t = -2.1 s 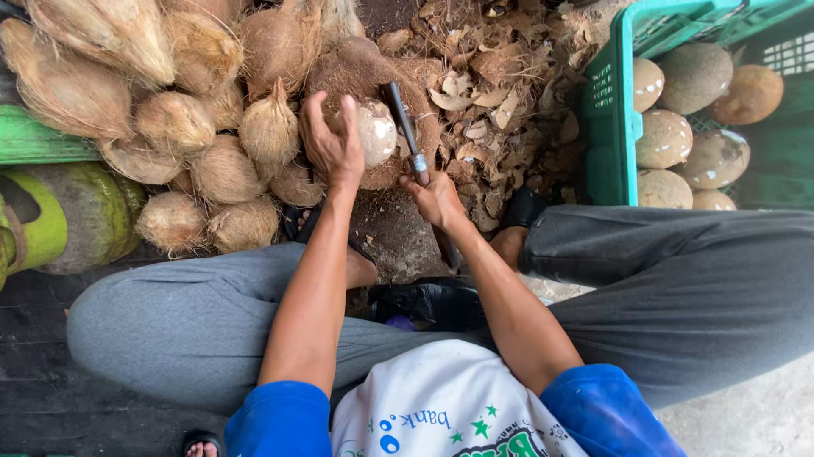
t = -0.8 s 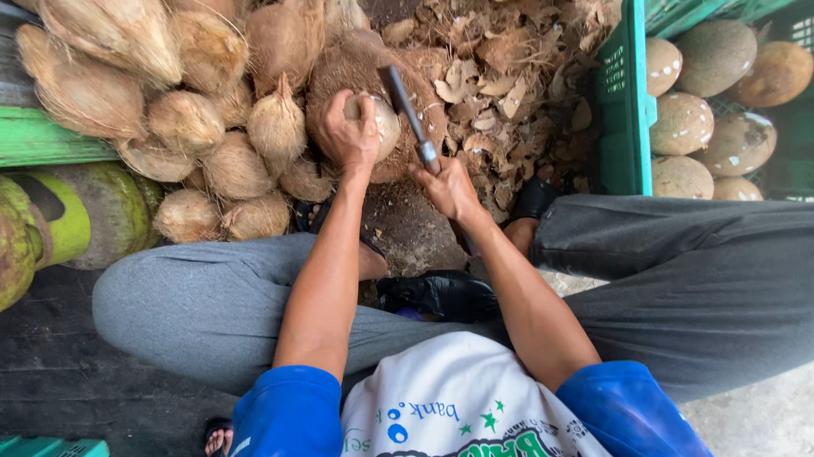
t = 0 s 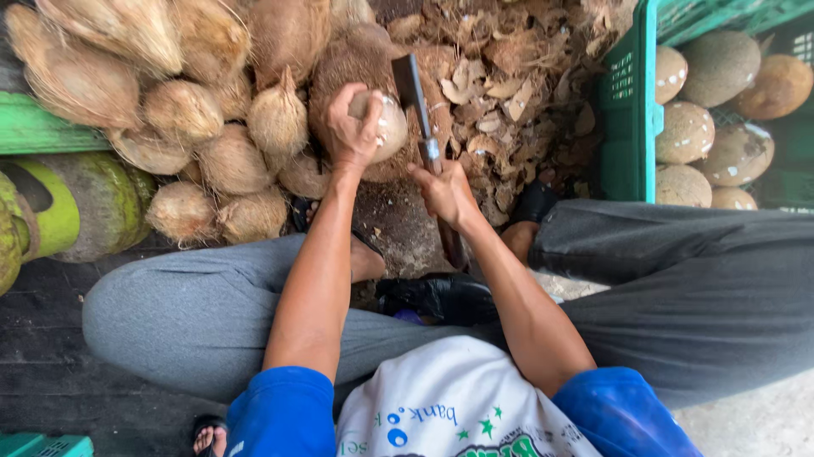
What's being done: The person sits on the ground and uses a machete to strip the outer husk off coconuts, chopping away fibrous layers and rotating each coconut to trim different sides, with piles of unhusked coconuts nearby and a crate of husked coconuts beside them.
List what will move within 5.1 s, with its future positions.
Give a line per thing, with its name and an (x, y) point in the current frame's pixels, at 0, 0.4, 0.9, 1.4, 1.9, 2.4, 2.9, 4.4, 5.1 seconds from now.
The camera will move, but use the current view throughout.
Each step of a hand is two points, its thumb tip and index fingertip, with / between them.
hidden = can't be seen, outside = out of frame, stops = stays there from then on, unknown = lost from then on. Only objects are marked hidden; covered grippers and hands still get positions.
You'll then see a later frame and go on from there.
machete: (426, 142) (425, 151) (423, 149) (469, 116) (419, 145) (423, 138) (445, 137) (414, 145) (443, 126)
left hand: (379, 94)/(370, 91) (372, 96)/(366, 94) (369, 101)/(350, 99) (367, 75)/(374, 83) (358, 75)/(372, 97) (363, 73)/(379, 89) (368, 81)/(369, 84) (357, 70)/(368, 88) (363, 89)/(352, 83)
right hand: (411, 168)/(422, 187) (411, 181)/(420, 194) (405, 172)/(419, 191) (454, 143)/(460, 156) (428, 166)/(431, 172) (423, 169)/(420, 167) (434, 158)/(439, 167) (426, 164)/(429, 166) (434, 153)/(444, 164)

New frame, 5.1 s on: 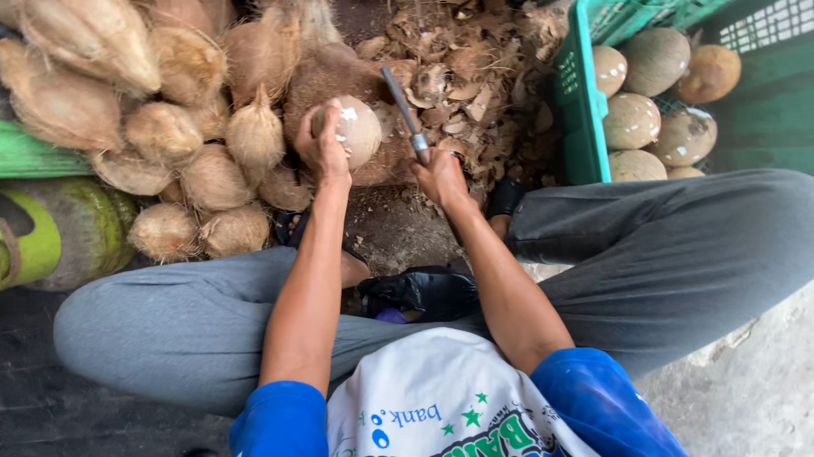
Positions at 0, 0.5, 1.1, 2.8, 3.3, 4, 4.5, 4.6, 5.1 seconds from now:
machete: (416, 135) (408, 141) (417, 147) (392, 159) (466, 93) (510, 54) (495, 62) (477, 91) (415, 132)
smooth peeled coconut: (348, 131) (630, 104) (626, 147) stops
fibrous brown coconut: hidden hidden hidden (303, 23) (362, 118) (338, 106) (356, 101) (355, 104) (353, 107)
left hand: (336, 103)/(326, 101) (665, 99)/(625, 56) (462, 73)/(455, 64) (297, 3)/outside (396, 155)/(357, 75) (293, 77)/(308, 105) (328, 77)/(314, 68) (327, 78)/(313, 69) (330, 85)/(319, 75)
right hand: (410, 161)/(420, 171) (394, 162)/(404, 169) (396, 156)/(409, 170) (389, 186)/(401, 192) (445, 124)/(457, 128) (469, 87)/(471, 82) (442, 106)/(442, 131) (422, 114)/(422, 136) (404, 137)/(407, 147)

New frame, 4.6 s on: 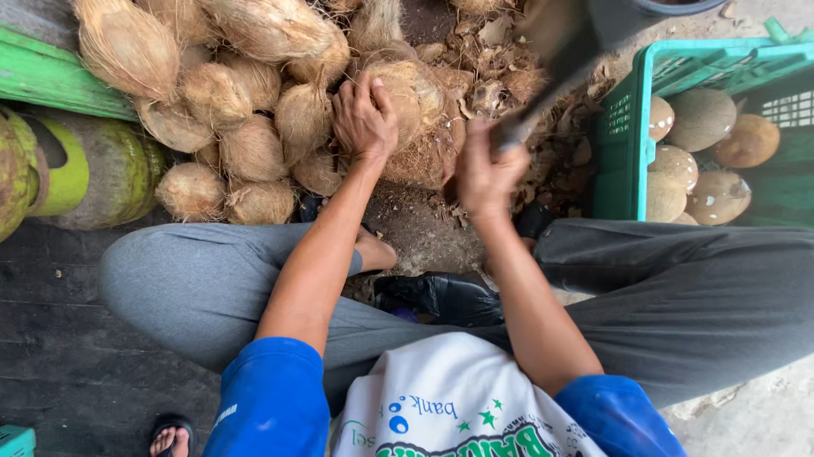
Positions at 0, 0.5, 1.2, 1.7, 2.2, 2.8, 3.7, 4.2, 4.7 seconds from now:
machete: (528, 114) (455, 142) (516, 89) (521, 86) (493, 78) (439, 136) (445, 139) (441, 153) (494, 88)
fibrous brown coconut: (398, 103) (396, 106) (396, 107) (396, 113) (383, 110) (373, 115) stops
left hand: (378, 73)/(365, 61) (380, 80)/(369, 67) (368, 56)/(360, 63) (373, 68)/(359, 71) (364, 69)/(352, 72) (364, 72)/(346, 74) (361, 82)/(348, 82) (363, 82)/(353, 80) (362, 66)/(348, 82)
right hand: (470, 126)/(464, 147) (443, 145)/(445, 155) (477, 123)/(480, 150) (473, 122)/(478, 145) (456, 115)/(464, 137) (439, 163)/(447, 175) (434, 160)/(441, 173) (423, 189)/(428, 194) (461, 120)/(472, 144)

